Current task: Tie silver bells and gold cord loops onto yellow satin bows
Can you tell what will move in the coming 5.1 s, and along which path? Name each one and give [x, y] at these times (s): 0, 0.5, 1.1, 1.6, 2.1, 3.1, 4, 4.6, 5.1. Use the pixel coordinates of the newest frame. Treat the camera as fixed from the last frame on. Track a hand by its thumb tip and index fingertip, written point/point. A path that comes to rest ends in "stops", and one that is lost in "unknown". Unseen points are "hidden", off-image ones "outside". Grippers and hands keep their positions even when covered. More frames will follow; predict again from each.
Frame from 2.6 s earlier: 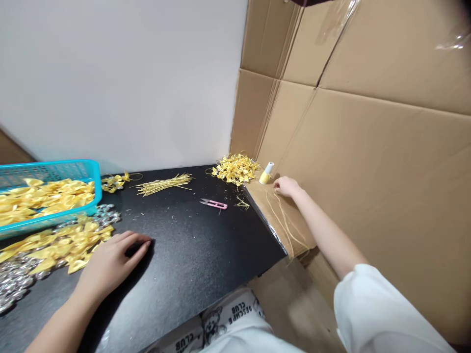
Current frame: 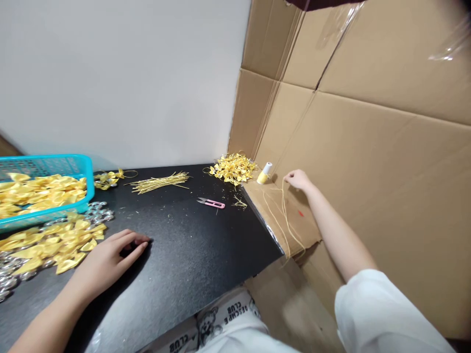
gold cord: [287, 218] [328, 221] [448, 309] [204, 280] [166, 250] [193, 256] [177, 265] [179, 265] [180, 257]
left hand: [149, 245]/[149, 245] [148, 245]/[148, 244] [184, 233]/[185, 224] [195, 224]/[201, 217] [57, 180]/[62, 186] [191, 256]/[195, 267] [175, 250]/[185, 252] [179, 255]/[189, 254] [179, 254]/[187, 255]
right hand: [282, 176]/[284, 175] [373, 168]/[364, 175] [346, 179]/[332, 184] [188, 225]/[196, 227] [212, 267]/[217, 270] [200, 245]/[196, 251] [206, 210]/[207, 208] [183, 244]/[183, 247] [191, 230]/[196, 235]

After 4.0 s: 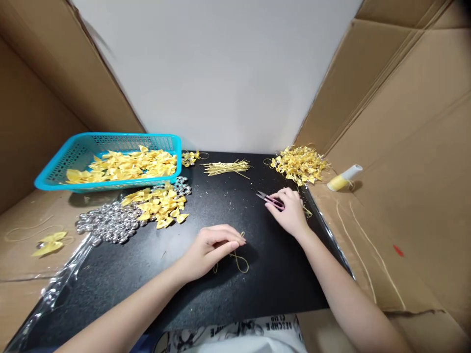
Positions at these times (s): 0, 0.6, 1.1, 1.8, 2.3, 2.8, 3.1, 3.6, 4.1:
gold cord: [240, 261] [240, 260] [243, 253] [243, 249] [243, 237] [243, 240] [237, 246] [233, 237] [234, 236]
left hand: [239, 245]/[247, 249] [240, 249]/[249, 251] [241, 249]/[248, 252] [239, 248]/[246, 250] [239, 242]/[243, 249] [238, 241]/[242, 248] [236, 238]/[241, 246] [229, 228]/[230, 240] [230, 229]/[231, 240]
right hand: [266, 206]/[267, 204] [244, 238]/[244, 241] [256, 229]/[259, 234] [246, 244]/[248, 240] [261, 226]/[259, 222] [260, 228]/[258, 220] [245, 243]/[243, 232] [252, 233]/[256, 223] [256, 226]/[258, 221]

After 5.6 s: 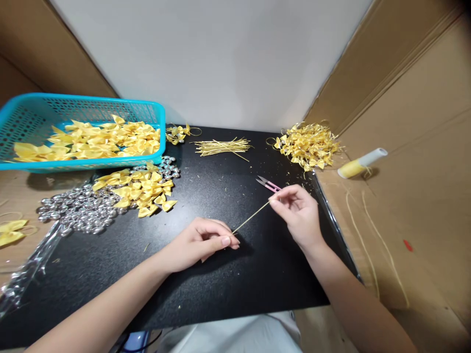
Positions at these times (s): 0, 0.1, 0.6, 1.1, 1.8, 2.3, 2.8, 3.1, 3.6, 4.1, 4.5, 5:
gold cord: [239, 227] [240, 224] [230, 201] [224, 200] [219, 199] [218, 200] stops
pink thread snips: [271, 185] [271, 185] [271, 185] [271, 185] [271, 185] [272, 186] [253, 198] [240, 219] [241, 221] stops
left hand: [234, 241]/[238, 250] [232, 237]/[236, 246] [223, 218]/[228, 224] [199, 198]/[208, 201] [237, 238]/[244, 241] [235, 237]/[243, 242] [222, 224]/[233, 230] [221, 223]/[232, 230] [225, 226]/[235, 232] stops
right hand: [271, 201]/[276, 200] [280, 193]/[288, 192] [281, 194]/[287, 195] [272, 202]/[276, 203] [255, 213]/[254, 213] [271, 189]/[274, 189] [262, 203]/[253, 204] [248, 219]/[246, 232] [248, 221]/[248, 232] [249, 220]/[250, 235] [248, 221]/[251, 236] [250, 218]/[253, 233]

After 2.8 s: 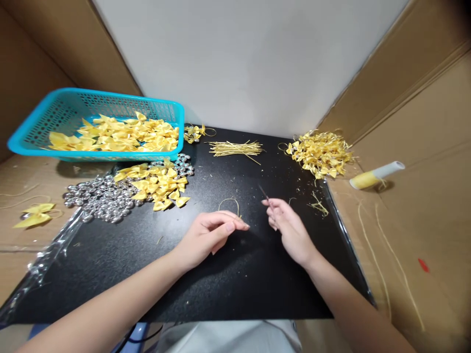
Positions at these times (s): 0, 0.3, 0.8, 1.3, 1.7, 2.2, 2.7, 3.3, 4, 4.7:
pink thread snips: [268, 200] [255, 220] [255, 222] [256, 223] [256, 223] [258, 221] [256, 224] stops
left hand: [236, 224]/[245, 231] [235, 223]/[244, 231] [239, 226]/[247, 232] [240, 227]/[247, 235] [240, 227]/[246, 235] [239, 227]/[246, 235] [241, 228]/[246, 239] [240, 227]/[247, 237] [244, 229]/[248, 241] [243, 230]/[248, 241]
right hand: [275, 207]/[264, 207] [260, 221]/[256, 234] [260, 223]/[258, 235] [261, 222]/[260, 237] [259, 223]/[262, 238] stops

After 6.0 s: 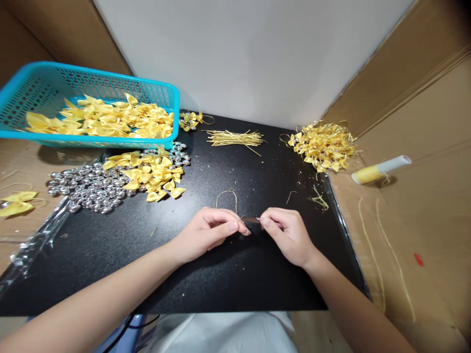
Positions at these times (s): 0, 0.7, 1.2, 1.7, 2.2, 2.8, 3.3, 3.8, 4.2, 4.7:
pink thread snips: [258, 220] [258, 221] [259, 221] [258, 221] [260, 220] [267, 232] [266, 233] [267, 233] [266, 233] [281, 203]
left hand: [243, 224]/[247, 235] [243, 224]/[246, 235] [243, 224]/[247, 236] [244, 225]/[247, 237] [243, 224]/[247, 236] [238, 245]/[249, 248] stops
right hand: [260, 218]/[263, 233] [262, 218]/[263, 233] [261, 218]/[264, 234] [262, 218]/[264, 235] [263, 217]/[266, 233] [266, 233]/[267, 231] [265, 236]/[268, 233] [266, 236]/[267, 232] [266, 235]/[267, 233] [279, 206]/[274, 202]

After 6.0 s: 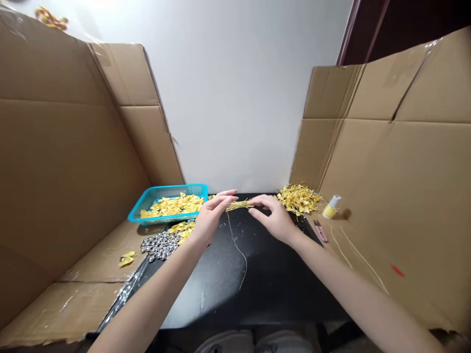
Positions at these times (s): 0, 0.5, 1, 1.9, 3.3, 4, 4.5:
gold cord: [235, 241] [233, 241] [250, 203] [264, 188] [292, 185] [289, 182] [294, 179]
left hand: [232, 198]/[238, 200] [227, 178]/[235, 175] [251, 225]/[255, 217] [253, 232]/[258, 235] [267, 231]/[265, 221] unknown
right hand: [250, 209]/[248, 205] [225, 183]/[227, 185] [250, 155]/[252, 158] [272, 147]/[273, 149] [292, 137]/[295, 140] [295, 123]/[295, 127] [310, 122]/[312, 124]

